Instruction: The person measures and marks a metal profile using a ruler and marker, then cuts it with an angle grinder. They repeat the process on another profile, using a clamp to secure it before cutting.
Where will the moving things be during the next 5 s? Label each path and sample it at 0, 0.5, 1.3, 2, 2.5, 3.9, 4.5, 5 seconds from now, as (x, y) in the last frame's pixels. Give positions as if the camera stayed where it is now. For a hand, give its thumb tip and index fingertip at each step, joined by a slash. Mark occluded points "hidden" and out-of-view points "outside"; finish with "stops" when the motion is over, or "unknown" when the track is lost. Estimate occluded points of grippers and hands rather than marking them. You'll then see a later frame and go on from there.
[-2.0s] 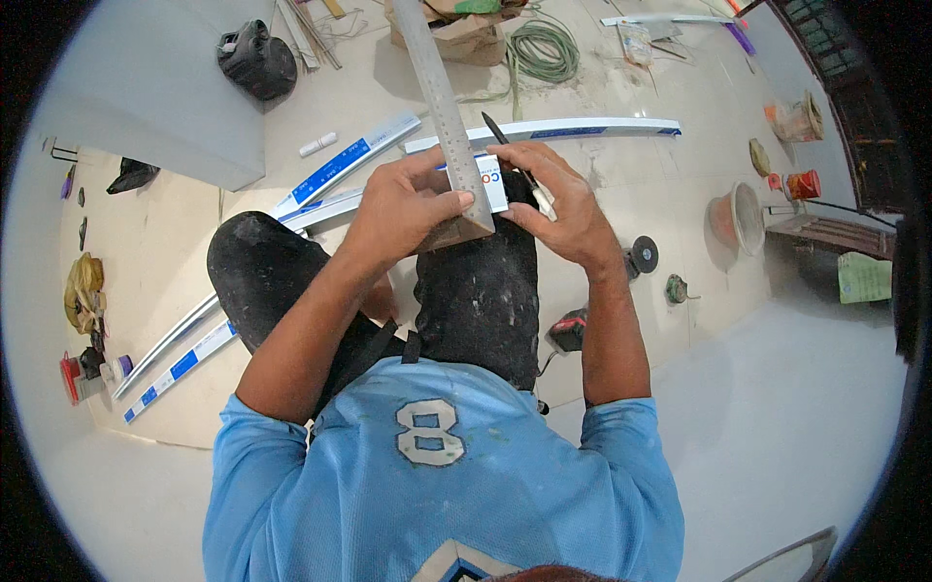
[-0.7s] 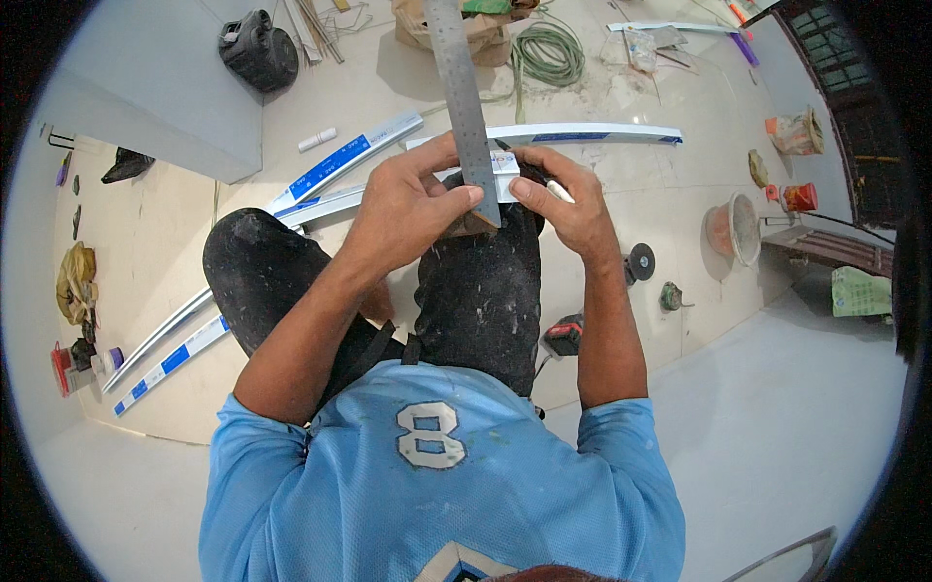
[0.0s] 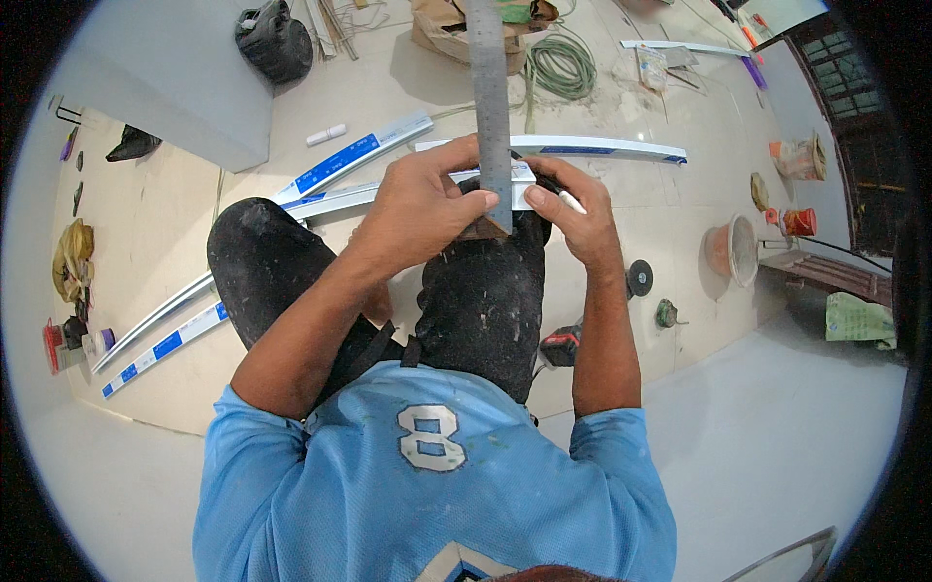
steel try square ruler: (494, 134) (507, 136) (495, 137) (493, 137) (485, 137) (483, 152) stops
left hand: (485, 202)/(493, 155) (493, 208)/(499, 158) (481, 207)/(488, 160) (482, 205)/(484, 175) (480, 206)/(479, 176) stops
right hand: (526, 194)/(525, 166) (532, 195)/(527, 168) (526, 196)/(527, 166) (524, 197)/(525, 167) (528, 199)/(535, 162) (523, 226)/(525, 161) (521, 221)/(525, 158) (524, 218)/(538, 151)

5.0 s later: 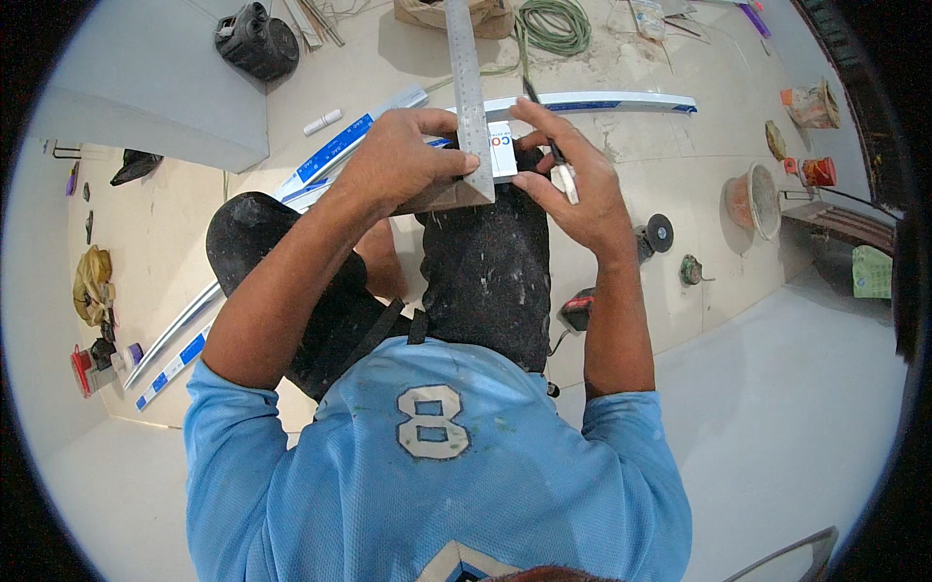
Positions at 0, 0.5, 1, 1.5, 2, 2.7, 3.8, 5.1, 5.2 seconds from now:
black marker with white end: (553, 145) (567, 169) (532, 123) (529, 120) (529, 119) (526, 121) (516, 121) stops
right hand: (519, 179)/(524, 107) (551, 177)/(551, 135) (515, 180)/(515, 113) (511, 175)/(512, 113) (512, 177)/(512, 114) (508, 176)/(509, 118) (496, 173)/(500, 115) stops

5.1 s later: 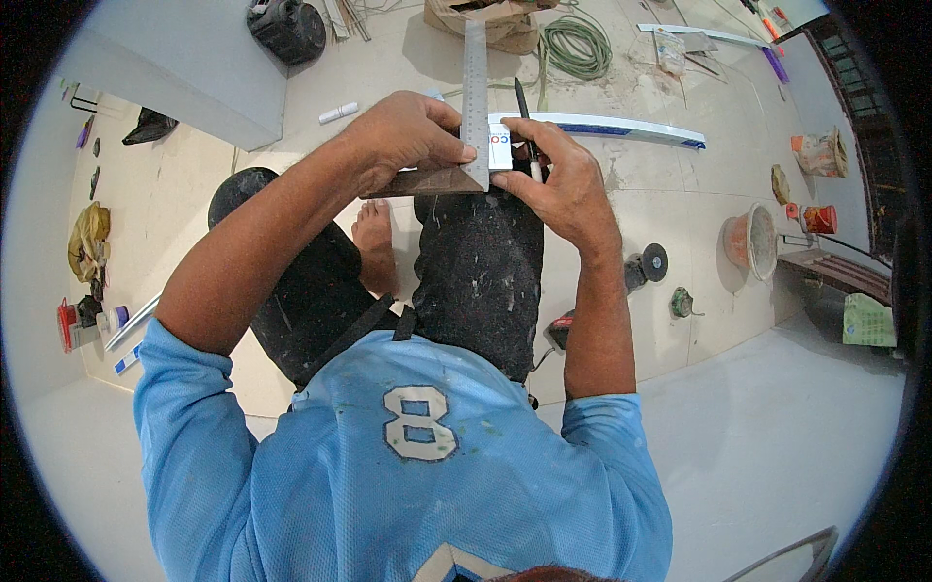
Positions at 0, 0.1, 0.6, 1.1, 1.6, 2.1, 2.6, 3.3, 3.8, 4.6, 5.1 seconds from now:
black marker with white end: (529, 131) (528, 131) (529, 131) (528, 132) (528, 132) (528, 131) (529, 132) (549, 165) (534, 165) (524, 234) (552, 170)
right hand: (499, 179)/(512, 126) (500, 180)/(512, 126) (501, 181)/(513, 126) (501, 180)/(512, 126) (500, 179)/(512, 125) (500, 181)/(512, 126) (500, 182)/(512, 125) (530, 164)/(536, 139) (514, 162)/(518, 141) (501, 223)/(510, 201) (517, 193)/(518, 127)

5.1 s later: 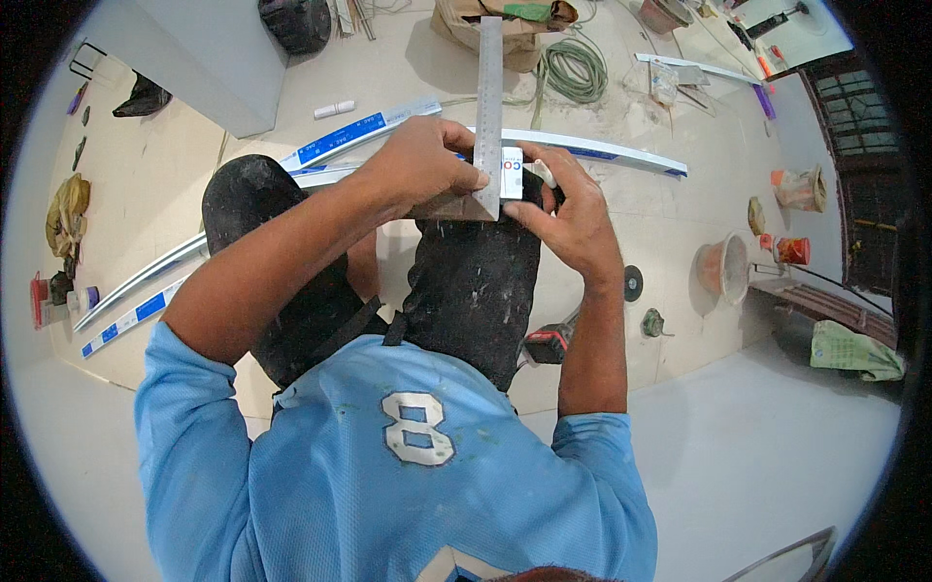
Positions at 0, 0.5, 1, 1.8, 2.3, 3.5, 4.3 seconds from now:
steel try square ruler: (489, 131) (464, 111) (435, 101) (443, 126) (442, 124) (466, 128) (489, 135)
short white metal profile piece: (508, 173) (506, 181) (515, 186) (518, 195) (515, 195) stops
black marker with white end: (555, 192) (547, 201) (567, 215) (563, 227) (562, 227) (556, 225) (584, 262)
left hand: (485, 182)/(482, 161) (474, 179)/(479, 149) (451, 177)/(455, 151) (486, 214)/(500, 182) (481, 215)/(491, 182) (478, 213)/(483, 184) (477, 210)/(482, 181)
right hand: (520, 211)/(527, 148) (529, 207)/(524, 157) (522, 209)/(547, 172) (524, 221)/(528, 173) (517, 221)/(525, 173) (513, 219)/(520, 175) (544, 258)/(562, 212)

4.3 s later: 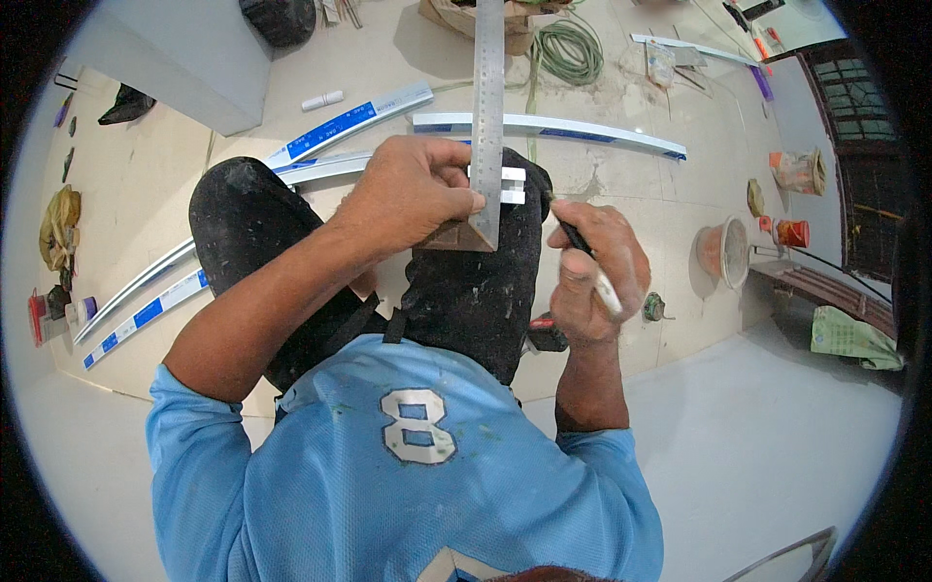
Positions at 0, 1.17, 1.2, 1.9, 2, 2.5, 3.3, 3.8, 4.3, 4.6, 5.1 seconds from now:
steel try square ruler: (488, 143) (437, 39) (429, 44) (393, 108) (396, 104) (428, 75) stops
short white metal profile piece: (508, 185) (554, 144) (555, 138) (548, 121) (546, 123) (533, 131) (501, 106) (436, 100) (446, 164) (443, 179) (328, 62)
black marker with white end: (588, 262) (629, 147) (628, 138) (588, 141) (582, 144) (573, 159) hidden hidden hidden hidden hidden
cordless angle grinder: (550, 330) (550, 330) (550, 330) (550, 330) (550, 330) (550, 330) (550, 330) (623, 242) (600, 229) stops
left hand: (474, 205)/(478, 173) (423, 123)/(424, 105) (417, 119)/(415, 105) (391, 163)/(379, 158) (392, 164)/(378, 156) (460, 139)/(449, 115) (496, 97)/(490, 107) (433, 96)/(430, 104) (432, 160)/(428, 167) (444, 171)/(435, 178) (321, 60)/(307, 69)
right hand: (547, 260)/(564, 208) (578, 148)/(573, 149) (582, 136)/(575, 141) (568, 107)/(559, 127) (564, 108)/(556, 128) (551, 116)/(544, 133) (528, 236)/(538, 240) (579, 280)/(600, 291) (569, 306)/(585, 308) (592, 261)/(605, 270) (481, 123)/(492, 118)

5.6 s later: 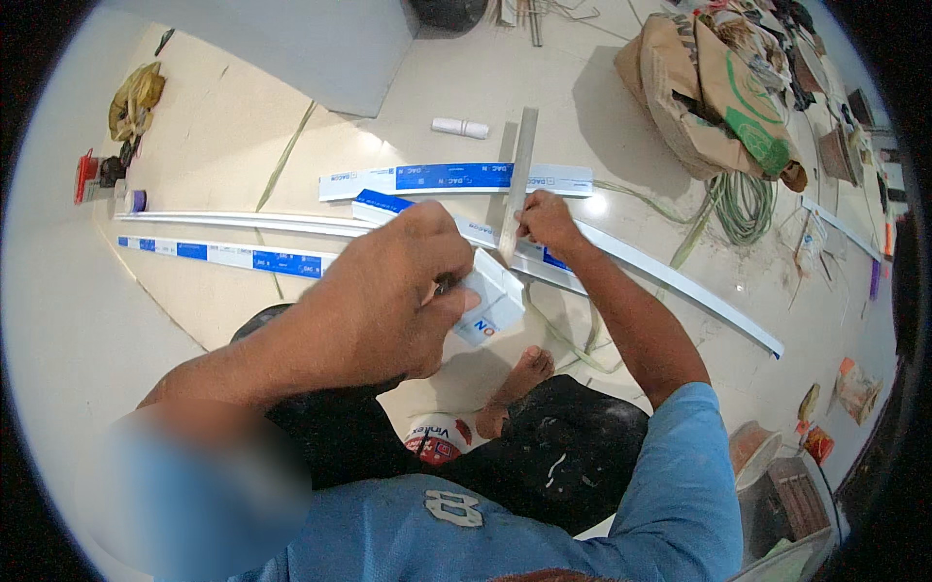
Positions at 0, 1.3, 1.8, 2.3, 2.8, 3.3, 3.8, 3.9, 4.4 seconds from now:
steel try square ruler: (517, 189) (558, 128) (558, 128) (558, 128) (558, 128) (558, 128) (558, 128) (558, 128) hidden
short white metal profile piece: (485, 298) (453, 391) (447, 380) (542, 307) (571, 279) (575, 276) (575, 276) (576, 277) (586, 287)
cordless angle grinder: (665, 462) (665, 462) (665, 462) (665, 462) (665, 462) (637, 448) (669, 422) (645, 408) (601, 387)
long metal profile with blue-white film: (454, 179) (479, 143) (537, 307) (531, 256) stops
left hand: (455, 305)/(444, 285) (433, 381)/(446, 347) (448, 377)/(451, 360) (539, 305)/(520, 304) (567, 274)/(551, 282) (536, 256)/(528, 258) (549, 281)/(540, 281) (557, 275)/(548, 276) (578, 288)/(566, 291)
right hand: (514, 212)/(519, 215) (546, 170)/(549, 130) (594, 360)/(616, 324) (580, 301)/(596, 271) (611, 334)/(637, 322) (614, 440)/(612, 441) (625, 418)/(633, 409) (603, 412)/(618, 404) (561, 407)/(598, 403)

